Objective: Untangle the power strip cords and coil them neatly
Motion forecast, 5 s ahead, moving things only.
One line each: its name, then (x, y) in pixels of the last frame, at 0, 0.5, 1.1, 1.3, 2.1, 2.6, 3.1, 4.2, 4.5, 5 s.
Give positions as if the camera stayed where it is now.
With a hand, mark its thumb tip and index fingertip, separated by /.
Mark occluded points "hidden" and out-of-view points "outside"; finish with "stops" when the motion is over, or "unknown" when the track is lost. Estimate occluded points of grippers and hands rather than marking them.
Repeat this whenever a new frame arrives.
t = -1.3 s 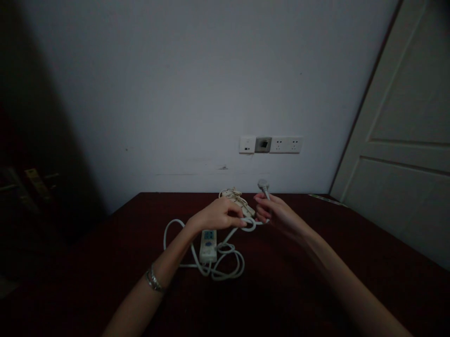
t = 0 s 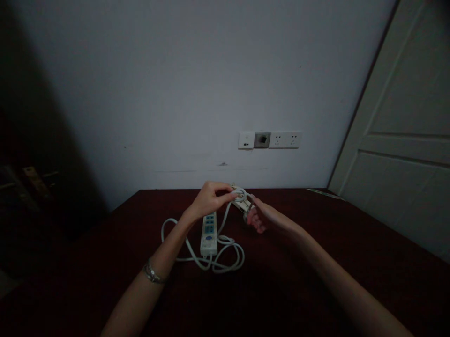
white power strip with blue sockets and long cord: (209, 231) (210, 232) (208, 239) (210, 245) (208, 241) (209, 236) stops
left hand: (237, 196)/(237, 199) (241, 199)/(240, 203) (246, 205)/(243, 205) (242, 206)/(247, 204) (244, 195)/(243, 196) (252, 202)/(249, 199) (244, 194)/(243, 194) (244, 193)/(248, 207) (241, 194)/(244, 203) (239, 189)/(241, 199)
right hand: (250, 194)/(249, 223) (249, 199)/(253, 207) (249, 207)/(253, 209) (250, 207)/(254, 211) (256, 198)/(264, 208) (254, 200)/(264, 212) (256, 199)/(265, 211) (252, 204)/(261, 216) (255, 203)/(263, 213) (256, 199)/(258, 214)

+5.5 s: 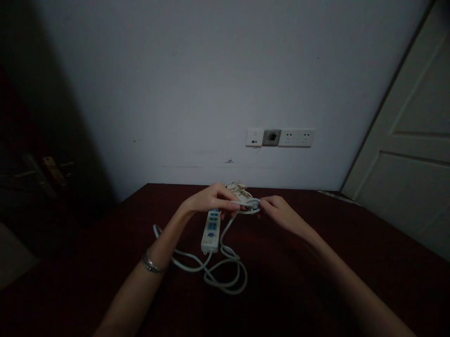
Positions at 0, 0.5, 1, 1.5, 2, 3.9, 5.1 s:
left hand: (240, 209)/(242, 214) (228, 220)/(234, 224) (242, 218)/(233, 218) (235, 207)/(239, 207) (235, 185)/(241, 181) (226, 238)/(231, 243) (276, 237)/(280, 249)
right hand: (259, 202)/(260, 216) (260, 203)/(257, 212) (256, 208)/(259, 215) (263, 201)/(263, 209) (258, 198)/(248, 191) (354, 177)/(359, 179) (342, 182)/(351, 176)

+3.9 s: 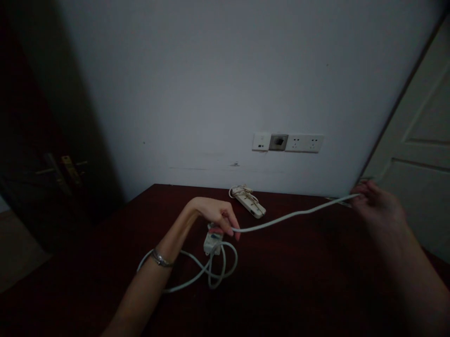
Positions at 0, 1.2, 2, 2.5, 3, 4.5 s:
white power strip with blue sockets and long cord: (214, 237) (219, 225) (219, 227) (218, 226) (221, 215) (218, 231)
left hand: (235, 240)/(240, 245) (286, 242)/(290, 254) (299, 276)/(312, 284) (299, 253)/(319, 270) (273, 256)/(283, 257) (248, 233)/(254, 232)
right hand: (367, 184)/(373, 186) (354, 189)/(365, 182) (309, 186)/(311, 188) (313, 185)/(313, 187) (345, 183)/(347, 181) (287, 197)/(302, 190)

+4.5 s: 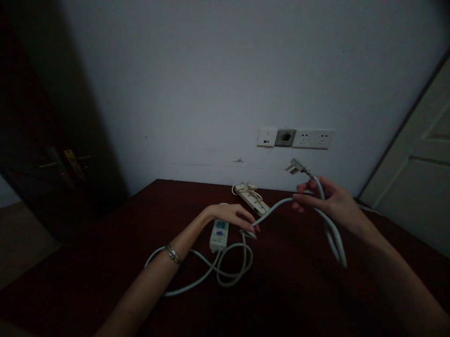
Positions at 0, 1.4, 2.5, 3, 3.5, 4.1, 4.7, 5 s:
white power strip with blue sockets and long cord: (220, 229) (235, 228) (216, 193) (185, 186) (221, 191) (229, 202) stops
left hand: (252, 233)/(257, 231) (262, 208)/(262, 209) (217, 202)/(226, 201) (187, 194)/(194, 191) (220, 197)/(228, 196) (228, 207)/(234, 208) (259, 185)/(259, 194) (269, 198)/(269, 200)
right hand: (295, 197)/(311, 190) (275, 202)/(270, 207) (359, 175)/(357, 177) unknown

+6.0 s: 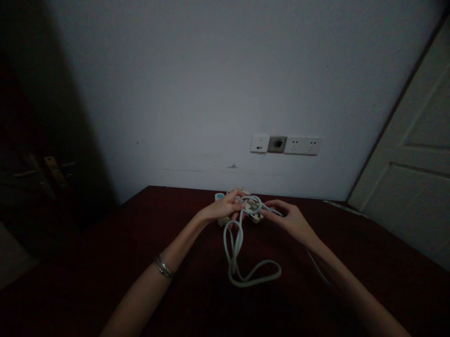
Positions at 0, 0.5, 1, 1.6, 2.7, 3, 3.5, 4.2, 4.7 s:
left hand: (248, 206)/(246, 201) (254, 215)/(257, 214) (249, 217)/(257, 218) (248, 216)/(257, 215) (251, 213)/(251, 218) (249, 211)/(249, 217) stops
right hand: (261, 211)/(262, 208) (261, 213)/(260, 214) (260, 215)/(258, 217) (259, 216)/(259, 214) (259, 215)/(255, 218) (257, 216)/(251, 216) (257, 216)/(259, 199) (255, 218)/(253, 210) (251, 228)/(247, 210)

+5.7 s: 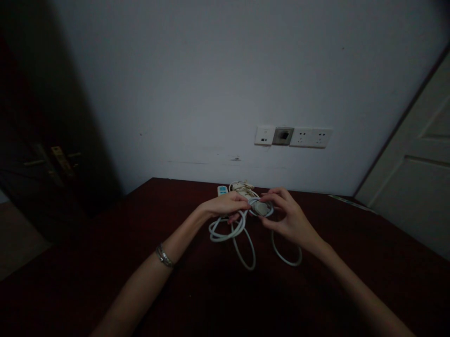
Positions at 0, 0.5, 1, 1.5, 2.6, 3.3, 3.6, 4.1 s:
left hand: (254, 209)/(246, 215) (246, 206)/(245, 211) (254, 202)/(250, 215) (251, 221)/(249, 225) (253, 228)/(255, 224) (255, 203)/(257, 209) (251, 193)/(255, 199) (256, 203)/(258, 212)
right hand: (264, 217)/(260, 203) (269, 216)/(269, 203) (275, 201)/(274, 191) (304, 180)/(304, 175) (346, 156)/(348, 156) (360, 174)/(351, 170) (296, 175)/(304, 172) (296, 164)/(287, 163)

